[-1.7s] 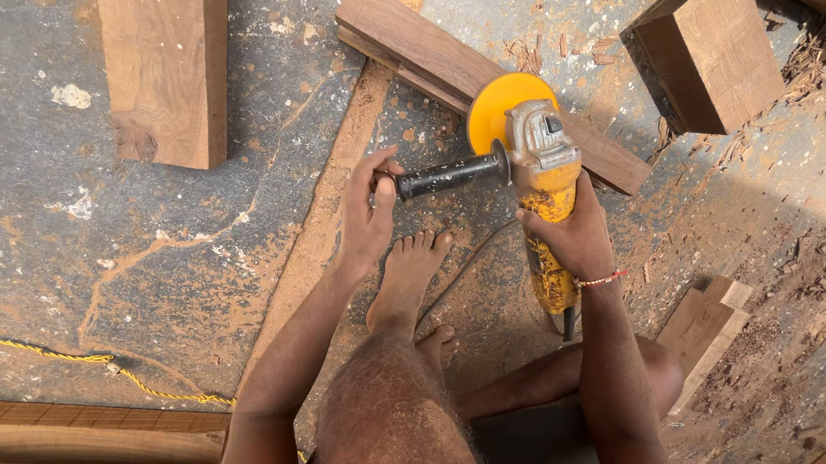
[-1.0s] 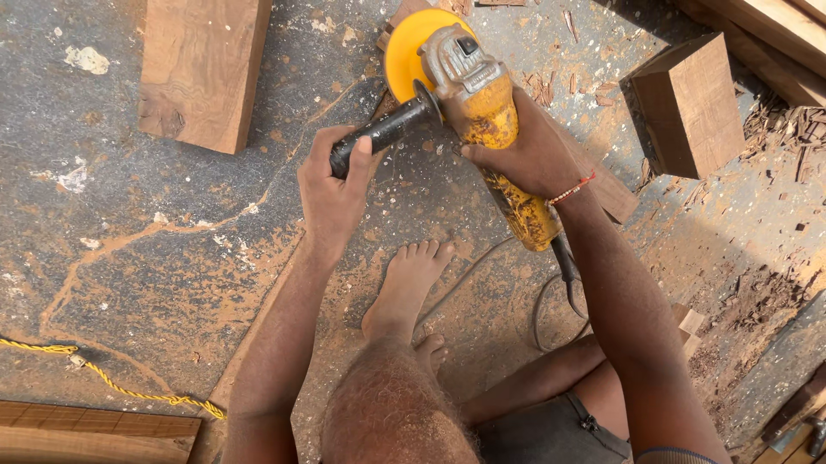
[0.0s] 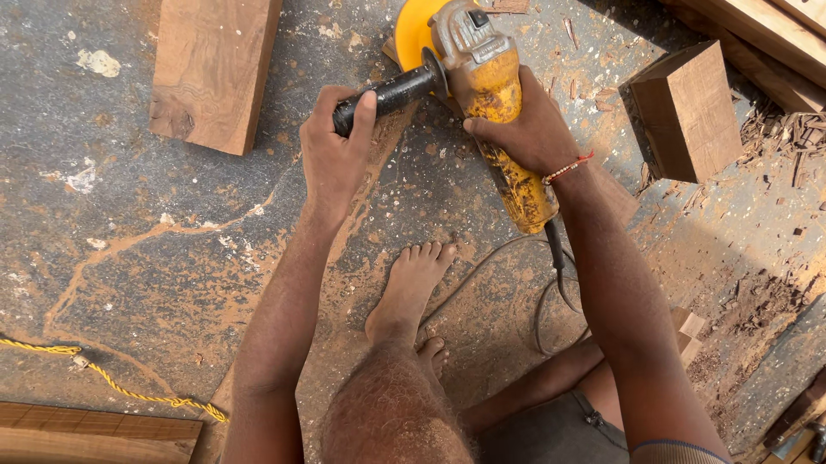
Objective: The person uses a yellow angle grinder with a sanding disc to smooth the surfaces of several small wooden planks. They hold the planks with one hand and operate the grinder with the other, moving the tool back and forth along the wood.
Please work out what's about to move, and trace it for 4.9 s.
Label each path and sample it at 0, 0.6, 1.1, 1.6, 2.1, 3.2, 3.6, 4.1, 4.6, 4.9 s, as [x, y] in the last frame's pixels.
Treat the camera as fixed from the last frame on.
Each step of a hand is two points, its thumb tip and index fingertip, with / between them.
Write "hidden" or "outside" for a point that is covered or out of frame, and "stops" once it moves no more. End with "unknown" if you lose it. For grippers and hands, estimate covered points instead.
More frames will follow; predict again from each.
yellow angle grinder: [492, 90] [498, 83] [502, 100] [514, 130] [575, 173] [529, 129] [575, 173] [543, 142] [611, 216] [655, 271]
left hand: [373, 102]/[365, 105] [372, 82]/[364, 90] [378, 99]/[371, 106] [400, 126]/[388, 132] [476, 161]/[458, 162] [419, 114]/[402, 121] [466, 142]/[447, 145] [435, 120]/[417, 125] [526, 186]/[503, 187] [594, 226]/[566, 220]
right hand: [474, 132]/[503, 90] [475, 123]/[504, 77] [477, 137]/[510, 92] [491, 162]/[520, 110] [547, 199]/[577, 163] [522, 139]/[556, 98] [557, 166]/[581, 138] [534, 144]/[558, 112] [600, 221]/[622, 195] [643, 272]/[657, 255]

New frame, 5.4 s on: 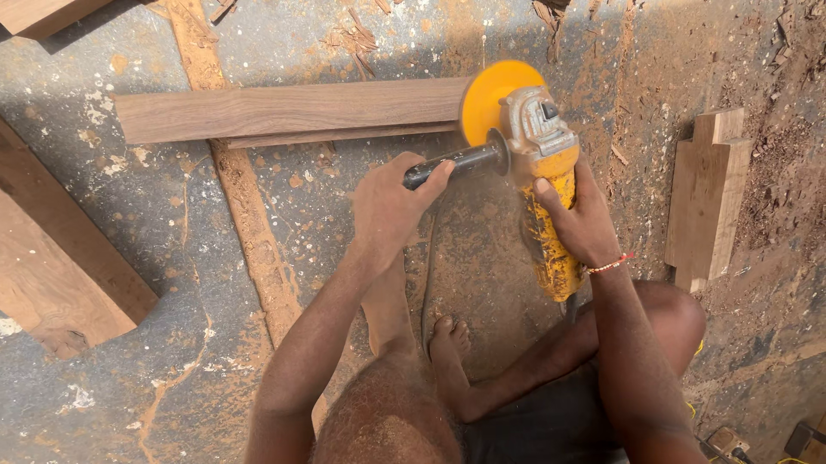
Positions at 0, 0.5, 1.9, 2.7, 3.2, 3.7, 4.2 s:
yellow angle grinder: [550, 174] [367, 182] [519, 173] [505, 170] [498, 179] [356, 204] [450, 192]
left hand: [449, 167]/[427, 172] [247, 224]/[242, 226] [424, 153]/[405, 158] [399, 159]/[380, 163] [387, 172]/[370, 173] [227, 243]/[224, 245] [326, 210]/[314, 211]
right hand: [537, 181]/[560, 143] [349, 205]/[377, 130] [520, 184]/[542, 141] [509, 183]/[531, 137] [500, 194]/[523, 148] [358, 226]/[377, 153] [444, 212]/[471, 151]

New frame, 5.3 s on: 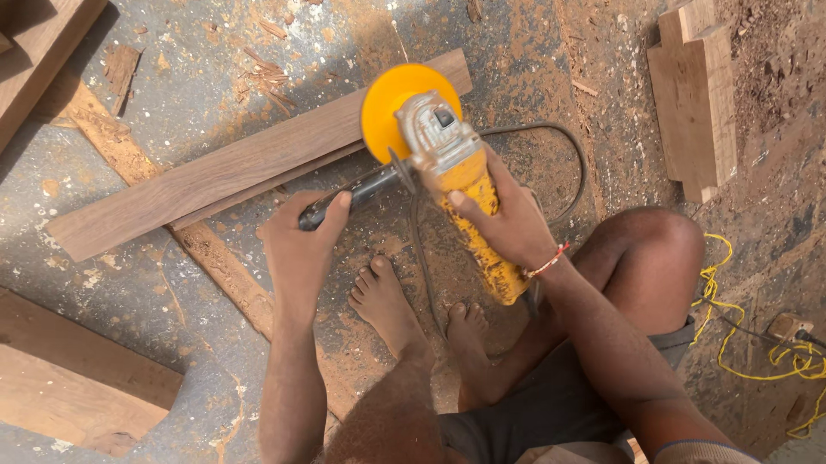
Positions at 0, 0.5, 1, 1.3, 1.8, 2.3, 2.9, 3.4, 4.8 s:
yellow angle grinder: [467, 183] [433, 186] [226, 245] [60, 310] [156, 276] [127, 271] [94, 292] [402, 193] [340, 143]
left hand: [341, 201]/[329, 203] [310, 208]/[301, 215] [132, 324]/[141, 322] [1, 408]/[30, 403] [89, 355]/[111, 348] [55, 354]/[81, 343] [32, 386]/[55, 377] [276, 239]/[276, 237] [242, 210]/[214, 213]
right hand: [449, 194]/[475, 135] [420, 201]/[447, 137] [212, 279]/[217, 193] [30, 369]/[27, 270] [121, 327]/[134, 232] [115, 310]/[123, 220] [76, 351]/[82, 252] [393, 208]/[412, 148] [538, 258]/[521, 166]

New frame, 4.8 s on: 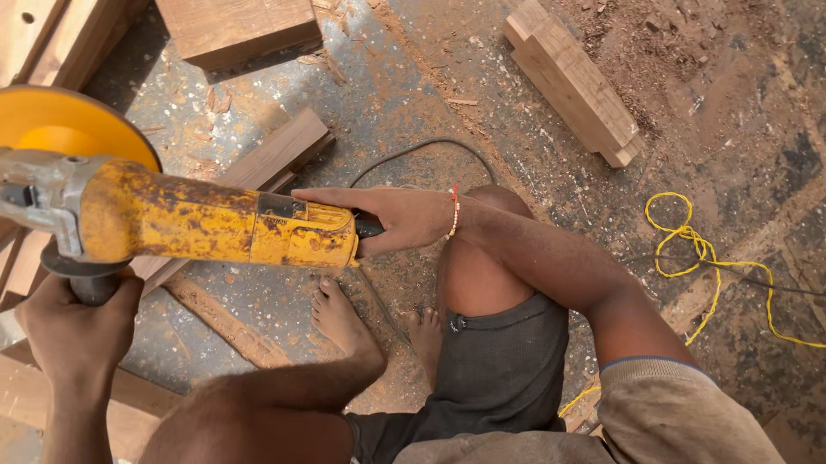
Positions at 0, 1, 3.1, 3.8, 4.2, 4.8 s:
yellow angle grinder: [148, 213] [278, 197] [359, 168] [751, 324] [745, 449] [691, 327]
long plain wooden plank: [239, 180] [239, 180] hidden hidden hidden outside
notched wooden plank with three holes: [574, 84] [574, 84] [574, 84] [574, 84] [532, 117] [312, 134]
left hand: [130, 279]/[115, 286] [198, 258]/[165, 242] unknown
right hand: [352, 260]/[296, 189] [274, 220]/[272, 170] [344, 193]/[359, 148] [727, 328]/[762, 305] [757, 449]/[737, 440] [725, 317]/[700, 307]

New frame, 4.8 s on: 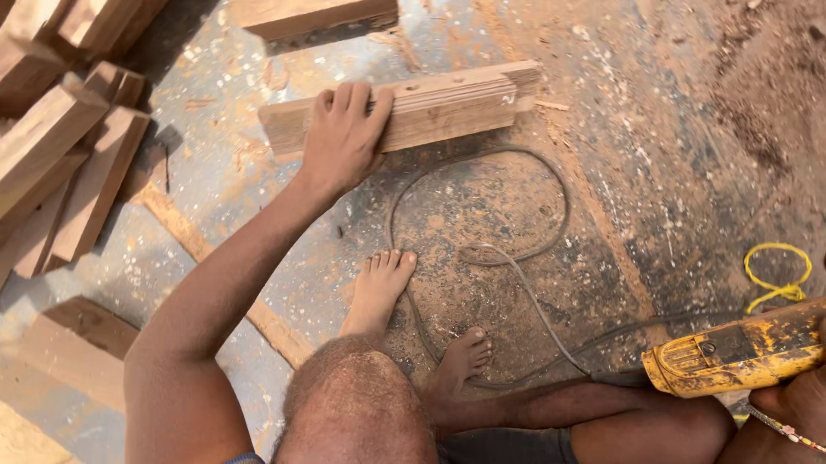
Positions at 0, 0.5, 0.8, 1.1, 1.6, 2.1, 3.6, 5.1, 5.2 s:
yellow angle grinder: [774, 342] [615, 237] [448, 243] [329, 285] [278, 302] [272, 297] [206, 279] [344, 269] [353, 270]
notched wooden plank with three holes: [403, 113] [249, 204] [247, 214] stops
left hand: [381, 150]/[383, 94] [270, 251]/[232, 228] [329, 332]/[268, 320] [299, 319]/[260, 294] [252, 355]/[236, 351] [247, 355]/[233, 343] [184, 322]/[168, 309] [290, 293]/[291, 279] [298, 293]/[300, 281]
right hand: [818, 336]/[788, 322] [598, 250]/[614, 223] [425, 262]/[441, 217] [325, 313]/[320, 240] [357, 332]/[369, 282] [319, 326]/[338, 272] [173, 290]/[212, 267] [337, 261]/[361, 254] [345, 261]/[366, 254]

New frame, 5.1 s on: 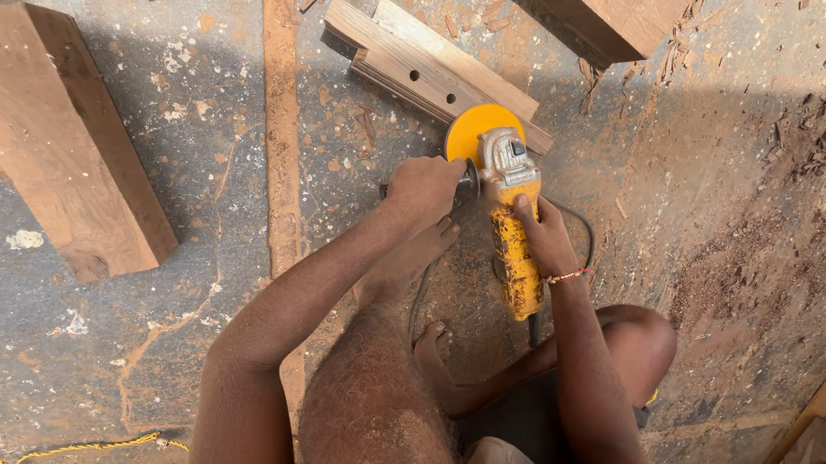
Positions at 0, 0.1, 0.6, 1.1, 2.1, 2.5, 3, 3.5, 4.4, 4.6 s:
yellow angle grinder: [514, 206] [522, 213] [427, 160] [546, 231] [400, 150] [499, 207] [558, 248] [478, 204] [554, 224] [534, 218]
left hand: [442, 188]/[448, 177] [450, 194]/[456, 184] [359, 173]/[352, 147] [484, 207]/[490, 197] [335, 156]/[327, 130] [438, 195]/[430, 178] [505, 212]/[509, 204] [425, 198]/[412, 175] [499, 196]/[505, 179] [475, 194]/[480, 173]
right hand: [519, 197]/[510, 201] [527, 203]/[516, 204] [424, 156]/[437, 155] [552, 225]/[539, 228] [396, 144]/[413, 148] [500, 200]/[503, 199] [565, 239]/[548, 240] [482, 201]/[480, 194] [561, 220]/[541, 218] [544, 210]/[526, 207]

